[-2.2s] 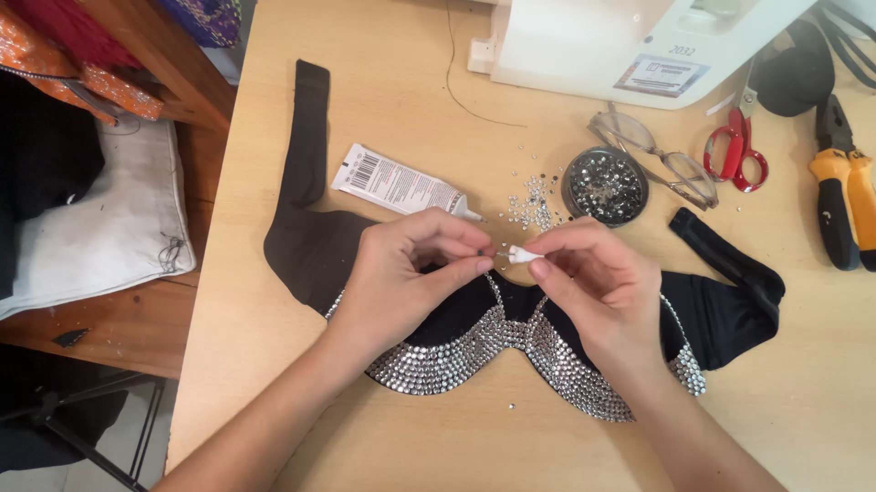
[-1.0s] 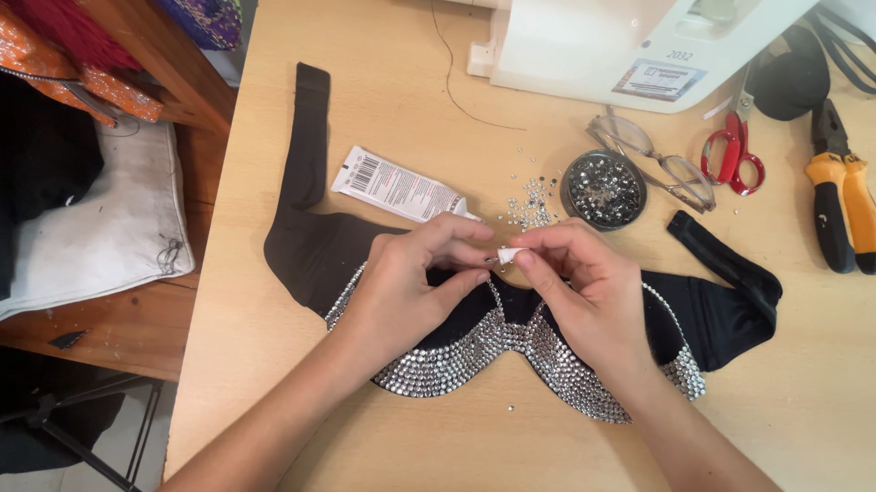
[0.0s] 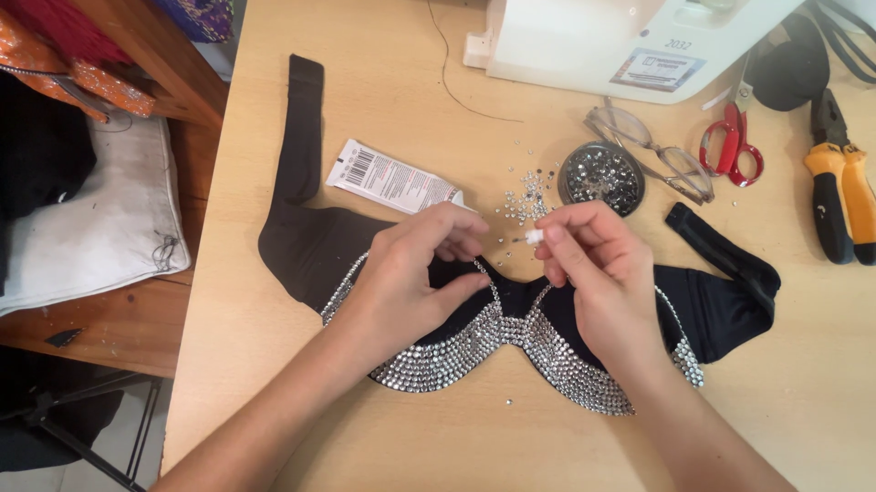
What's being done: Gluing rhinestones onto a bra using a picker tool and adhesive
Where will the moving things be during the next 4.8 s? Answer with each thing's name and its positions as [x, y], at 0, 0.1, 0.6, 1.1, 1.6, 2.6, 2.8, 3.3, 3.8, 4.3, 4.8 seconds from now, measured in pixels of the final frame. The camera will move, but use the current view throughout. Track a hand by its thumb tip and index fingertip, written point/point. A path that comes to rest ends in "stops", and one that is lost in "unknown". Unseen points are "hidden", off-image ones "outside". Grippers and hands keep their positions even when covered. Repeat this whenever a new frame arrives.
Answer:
small white needle-tipped picker tool: [534, 236] [532, 247] [516, 307] [511, 307] [507, 304] [508, 304] [509, 304] [508, 301] [524, 284] [524, 261] [516, 278]
left hand: [480, 281]/[486, 235] [476, 297]/[482, 243] [475, 299]/[486, 297] [462, 295]/[472, 319] [455, 289]/[466, 308] [479, 339]/[475, 304] [476, 337]/[474, 316] [473, 335]/[496, 322] [467, 326]/[500, 321] [468, 328]/[496, 318] [458, 323]/[498, 320]
right hand: [551, 229]/[541, 228] [545, 241]/[538, 236] [525, 302]/[518, 305] [518, 301]/[513, 304] [513, 297]/[515, 301] [517, 306]/[515, 302] [513, 306]/[512, 304] [514, 303]/[510, 301] [523, 288]/[528, 280] [532, 275]/[517, 247] [517, 293]/[513, 274]

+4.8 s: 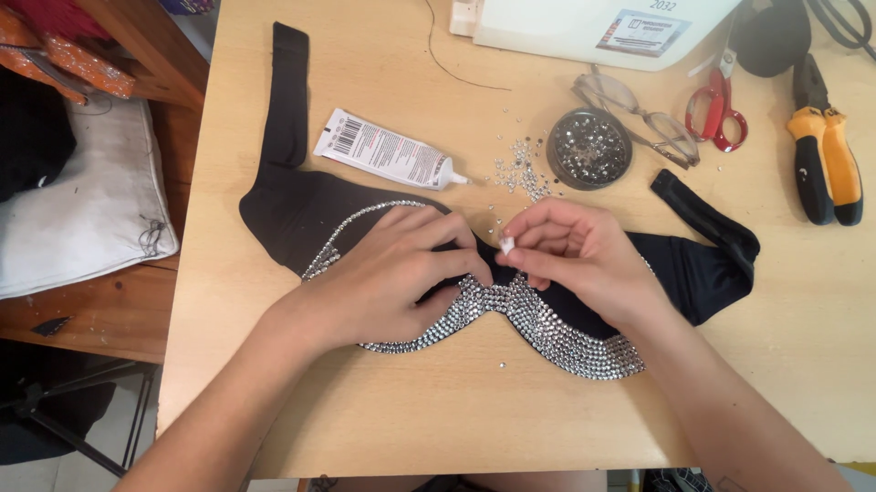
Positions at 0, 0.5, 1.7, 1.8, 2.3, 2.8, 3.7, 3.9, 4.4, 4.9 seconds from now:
small white needle-tipped picker tool: [506, 245] [497, 259] [496, 267] [498, 267] [503, 261] [498, 260] [497, 264] [495, 263] [494, 263] [550, 200]
left hand: [450, 289]/[490, 284] [454, 290]/[489, 283] [474, 260]/[460, 278] [471, 259]/[470, 279] [471, 259]/[475, 281] [452, 270]/[475, 287] [457, 287]/[456, 257] [451, 278]/[456, 240] [446, 261]/[444, 195] [452, 255]/[432, 154]
right hand: [508, 259]/[504, 241] [494, 276]/[501, 257] [493, 281]/[506, 271] [494, 282]/[507, 273] [498, 276]/[522, 273] [502, 272]/[510, 267] [500, 281]/[507, 264] [496, 279]/[506, 264] [496, 279]/[503, 261] [552, 201]/[548, 187]

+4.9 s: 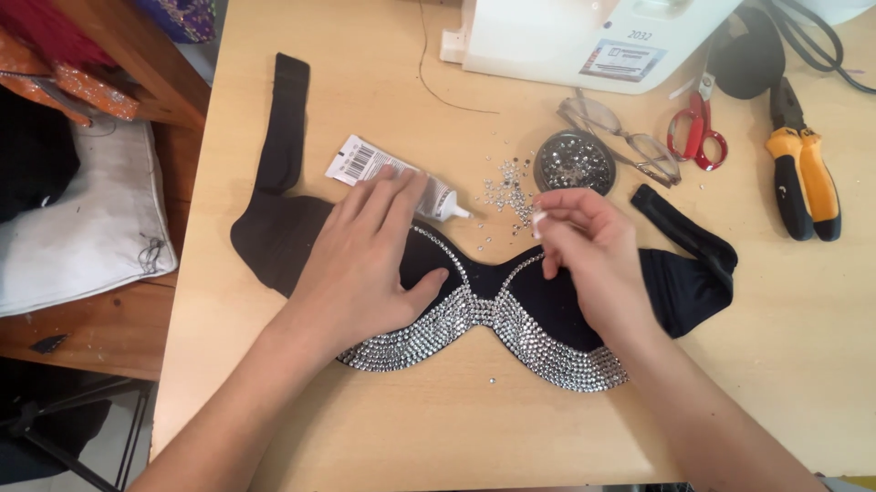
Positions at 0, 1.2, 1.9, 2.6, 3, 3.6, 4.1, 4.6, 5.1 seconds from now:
small white needle-tipped picker tool: [538, 219] [487, 227] [485, 229] [484, 230] [489, 226] [487, 228] [484, 232] [480, 238] [476, 242]
left hand: [443, 274]/[423, 177] [442, 289]/[422, 183] [442, 294]/[408, 178] [443, 287]/[407, 175] [443, 289]/[407, 178] [444, 292]/[404, 172] [444, 289]/[410, 173] [442, 291]/[421, 182] [443, 288]/[420, 172]
right hand: [539, 220]/[535, 206] [491, 235]/[490, 222] [486, 237]/[497, 235] [490, 240]/[502, 238] [494, 235]/[506, 233] [492, 238]/[503, 235] [489, 240]/[502, 240] [484, 246]/[495, 246] [481, 249]/[493, 248]

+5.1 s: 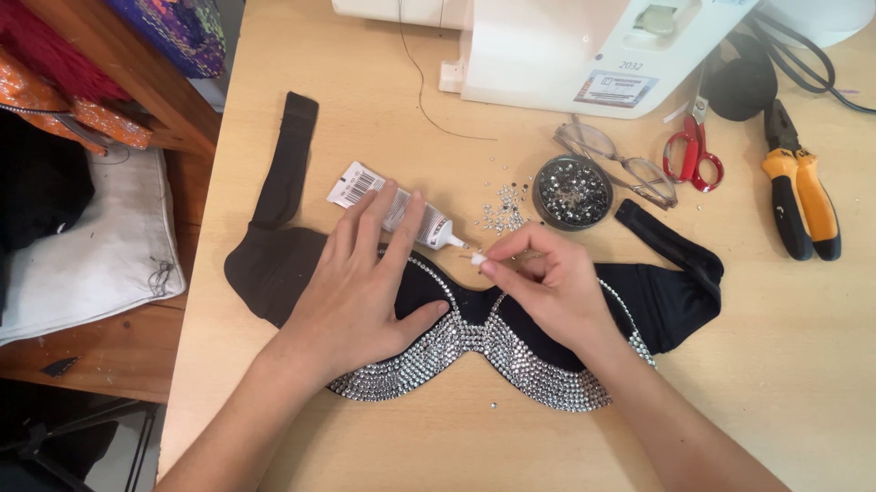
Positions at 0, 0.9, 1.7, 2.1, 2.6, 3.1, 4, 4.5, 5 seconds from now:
small white needle-tipped picker tool: [478, 260] [544, 226] [568, 200] [596, 178] [568, 167] [568, 159] [520, 198] [509, 197] [522, 195]
left hand: [446, 306]/[422, 194] [453, 298]/[439, 269] [447, 287]/[434, 285] [459, 293]/[450, 265] [462, 298]/[468, 258] [463, 299]/[464, 255] [471, 290]/[441, 222] [468, 289]/[435, 220] [464, 292]/[444, 230]
right hand: [483, 267]/[495, 265] [548, 236]/[556, 238] [574, 210]/[584, 208] [604, 185]/[614, 183] [578, 173]/[584, 168] [580, 167]/[583, 164] [525, 207]/[535, 216] [516, 206]/[523, 211] [527, 201]/[537, 201]

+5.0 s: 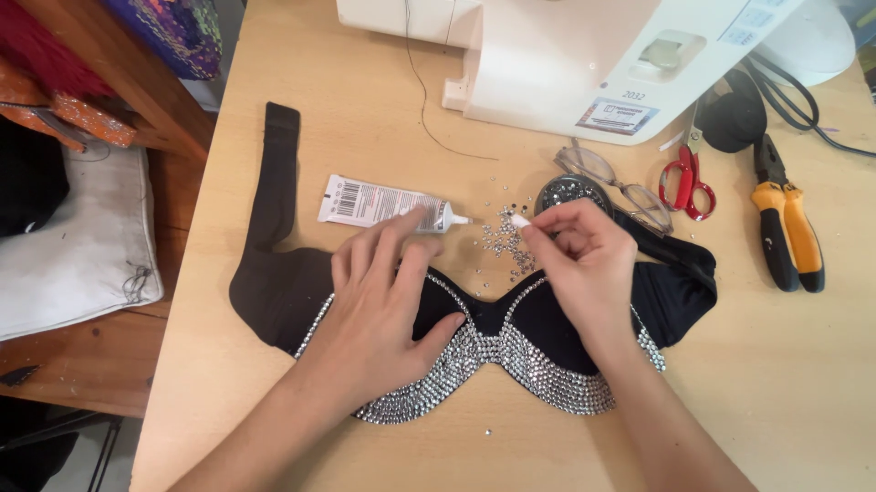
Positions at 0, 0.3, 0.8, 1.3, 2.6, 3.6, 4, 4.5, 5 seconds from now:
small white needle-tipped picker tool: [519, 221] [526, 237] [486, 327] [477, 329] [474, 333] [484, 307] [473, 324] [472, 326] [486, 306]
left hand: [457, 320]/[440, 256] [450, 319]/[429, 285] [431, 323]/[434, 328] [421, 324]/[438, 336] [433, 361]/[447, 351] [431, 359]/[456, 344] [430, 365]/[462, 350] [438, 343]/[435, 346] [413, 336]/[423, 332]
right hand: [524, 227]/[534, 228] [534, 241]/[535, 237] [491, 315]/[490, 320] [482, 323]/[479, 325] [479, 329]/[487, 335] [490, 312]/[483, 299] [484, 329]/[478, 296] [480, 329]/[485, 301] [489, 318]/[477, 286]

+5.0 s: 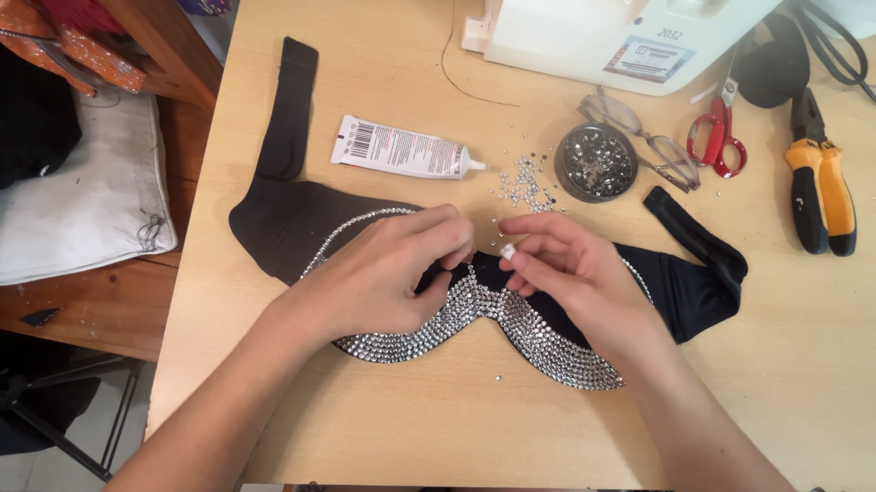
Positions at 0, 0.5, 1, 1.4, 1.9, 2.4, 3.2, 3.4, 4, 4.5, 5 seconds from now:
small white needle-tipped picker tool: [508, 251] [491, 265] [491, 263] [493, 267] [492, 268] [500, 259] [550, 209] [550, 210] [525, 222] stops
white glue tube with barcode: [402, 150] [402, 150] [402, 150] [402, 150] [402, 150] [402, 150] [414, 153] [419, 161] [434, 173] stops
left hand: [435, 275]/[446, 268] [444, 271]/[438, 238] [438, 259]/[434, 220] [442, 257]/[432, 217] [443, 255]/[436, 215] [458, 241]/[451, 166] [452, 239]/[450, 181] [458, 246]/[452, 189] [462, 251]/[479, 176] [448, 261]/[478, 177] [448, 262]/[477, 178]
right hand: [511, 262]/[499, 231] [484, 279]/[498, 266] [485, 278]/[500, 267] [487, 281]/[505, 277] [484, 280]/[503, 280] [492, 270]/[510, 266] [549, 217]/[553, 214] [550, 217]/[557, 223] [526, 230]/[530, 232] stops

